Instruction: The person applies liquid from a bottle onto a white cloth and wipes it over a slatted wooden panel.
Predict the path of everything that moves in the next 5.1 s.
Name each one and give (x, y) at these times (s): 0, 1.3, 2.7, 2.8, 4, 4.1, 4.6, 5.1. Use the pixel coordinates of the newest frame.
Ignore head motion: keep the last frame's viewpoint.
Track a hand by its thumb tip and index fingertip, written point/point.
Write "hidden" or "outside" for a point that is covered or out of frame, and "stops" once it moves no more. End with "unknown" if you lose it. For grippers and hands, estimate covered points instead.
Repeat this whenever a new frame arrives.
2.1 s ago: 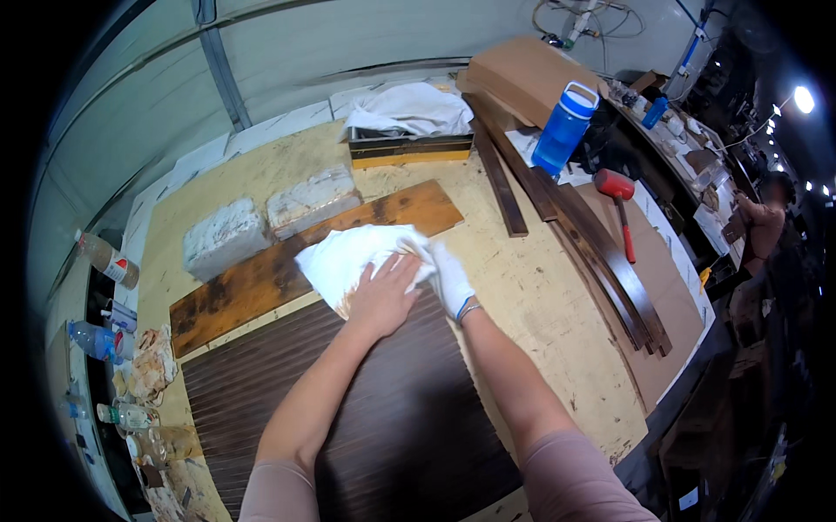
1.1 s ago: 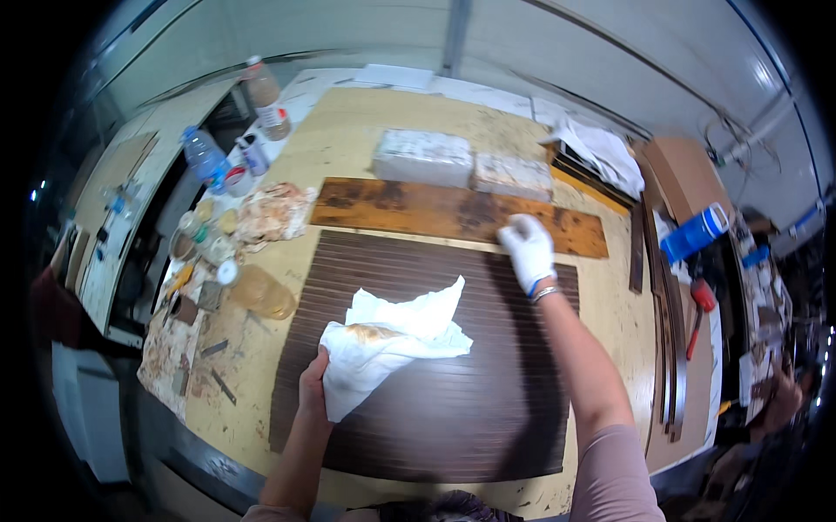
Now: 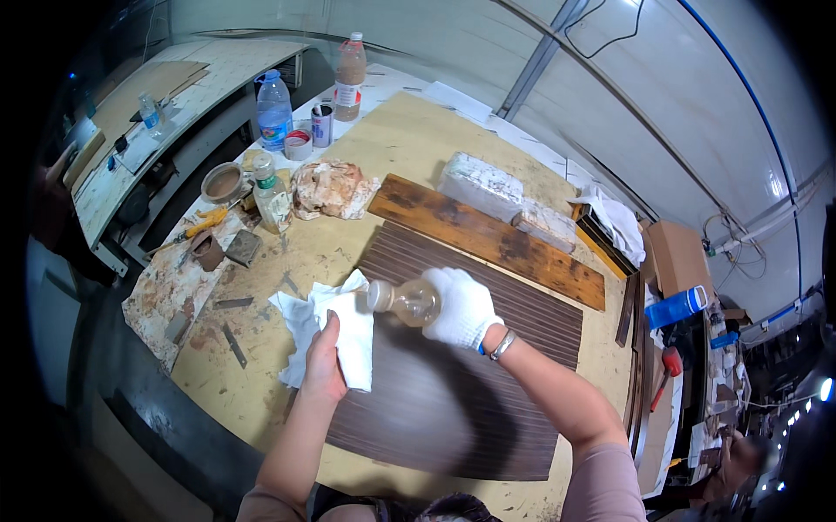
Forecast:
stained white wiping cloth: (333, 329) (311, 337) (559, 280) (561, 280) (537, 297) (519, 278) (438, 247) (383, 220)
white-capped bottle of amber liquid: (415, 303) (372, 251) (317, 237) stops
left hand: (330, 311)/(350, 304) (268, 323)/(301, 308) (559, 326)/(568, 308) (562, 320)/(571, 299) (551, 355)/(551, 328) (530, 322)/(533, 291) (455, 296)/(468, 269) (420, 247)/(406, 241)
right hand: (424, 319)/(426, 286) (376, 273)/(382, 240) (587, 307)/(568, 296) (587, 309)/(569, 297) (570, 309)/(565, 302) (570, 311)/(567, 304) (569, 319)/(572, 306) (570, 320)/(571, 308)

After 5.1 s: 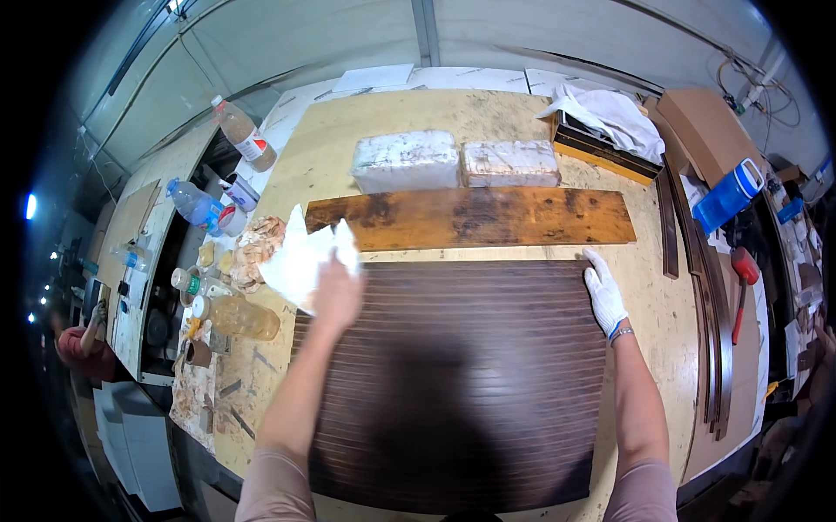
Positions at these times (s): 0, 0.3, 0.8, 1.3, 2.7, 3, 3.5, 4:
stained white wiping cloth: (308, 260) (477, 272) (284, 267) (532, 273) (535, 241) (550, 248) (300, 276) (458, 365)
left hand: (358, 267)/(346, 265) (508, 329)/(499, 286) (289, 263)/(302, 271) (576, 341)/(575, 316) (565, 295)/(560, 267) (587, 309)/(582, 288) (343, 295)/(322, 278) (503, 447)/(496, 423)
right hand: (586, 272)/(585, 254) (586, 267)/(582, 256) (588, 265)/(581, 255) (576, 255)/(569, 250) (593, 247)/(567, 252) (596, 246)/(571, 249) (575, 261)/(570, 255) (512, 407)/(509, 361)

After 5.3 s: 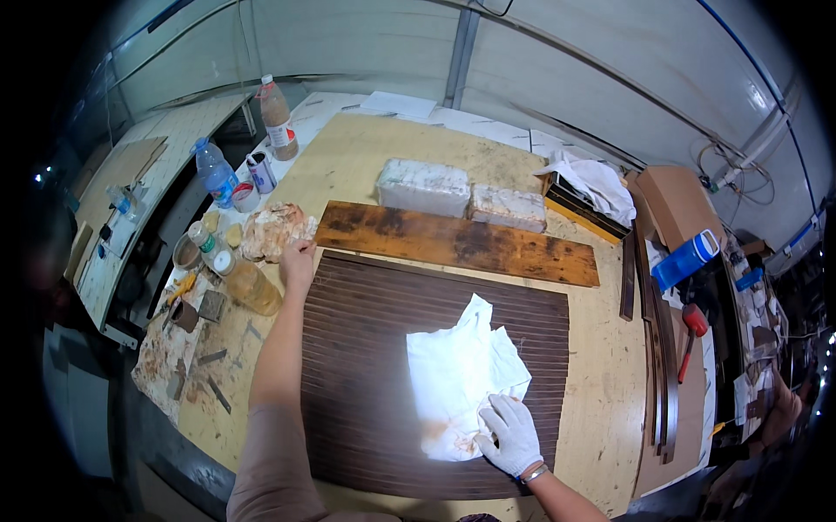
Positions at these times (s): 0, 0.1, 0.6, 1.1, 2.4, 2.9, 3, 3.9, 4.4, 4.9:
stained white wiping cloth: (464, 378) (464, 380) (461, 381) (467, 381) (377, 332) (460, 362) (463, 366) (479, 381) (450, 432) (446, 427)
left hand: (312, 246)/(313, 246) (307, 248)/(308, 249) (307, 277)/(302, 279) (244, 355)/(243, 351) (370, 321)/(370, 309) (421, 388)/(421, 365) (421, 396)/(423, 379) (361, 405)/(373, 393) (367, 469)/(370, 459) (415, 474)/(420, 461)
right hand: (480, 437)/(485, 412) (481, 437)/(484, 413) (480, 434)/(483, 410) (487, 433)/(488, 410) (514, 385)/(521, 371) (504, 386)/(492, 379) (517, 394)/(505, 385) (546, 422)/(549, 410) (508, 468)/(511, 450) (477, 416)/(481, 405)

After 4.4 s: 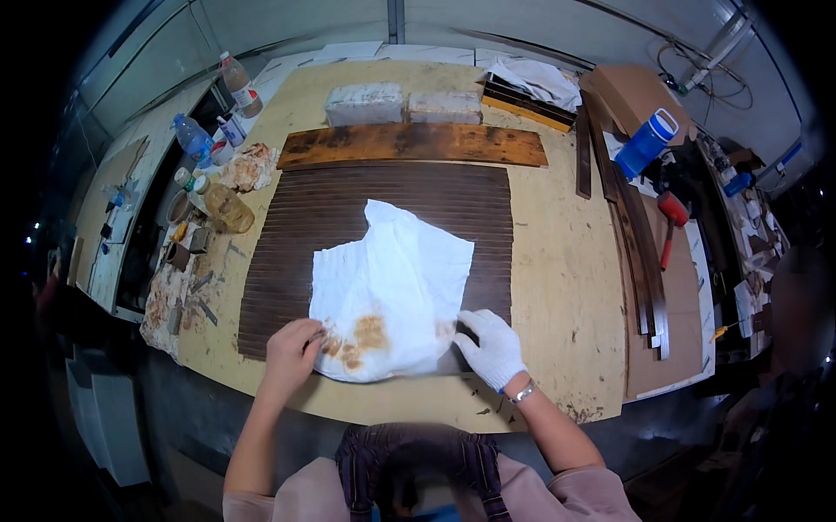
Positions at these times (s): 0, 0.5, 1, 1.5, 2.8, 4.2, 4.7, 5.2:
stained white wiping cloth: (389, 295) (388, 292) (284, 303) (221, 285) (240, 253) (231, 273) (361, 185) (355, 186)
white-capped bottle of amber liquid: (226, 206) (226, 206) (226, 206) (231, 202) (258, 216) (222, 200) stops
left hand: (318, 341)/(319, 329) (358, 339)/(362, 325) (293, 318)/(293, 275) (210, 291)/(218, 272) (226, 243)/(237, 231) (210, 263)/(228, 255) (391, 211)/(390, 198) (377, 194)/(371, 184)
right hand: (457, 337)/(460, 318) (421, 285)/(426, 275) (297, 281)/(289, 282) (237, 230)/(255, 190) (281, 218)/(278, 203) (271, 206)/(276, 181) (455, 179)/(467, 169) (451, 179)/(464, 171)

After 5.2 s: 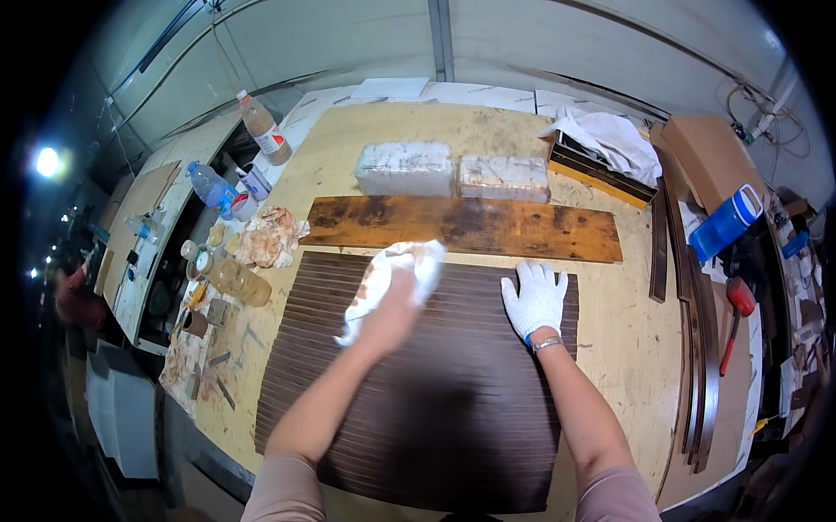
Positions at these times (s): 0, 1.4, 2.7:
stained white wiping cloth: (389, 283) (517, 271) (483, 276)
left hand: (415, 297)/(409, 279) (553, 318)/(551, 296) (514, 315)/(507, 293)
right hand: (507, 282)/(523, 268) (587, 265)/(571, 255) (570, 274)/(566, 270)

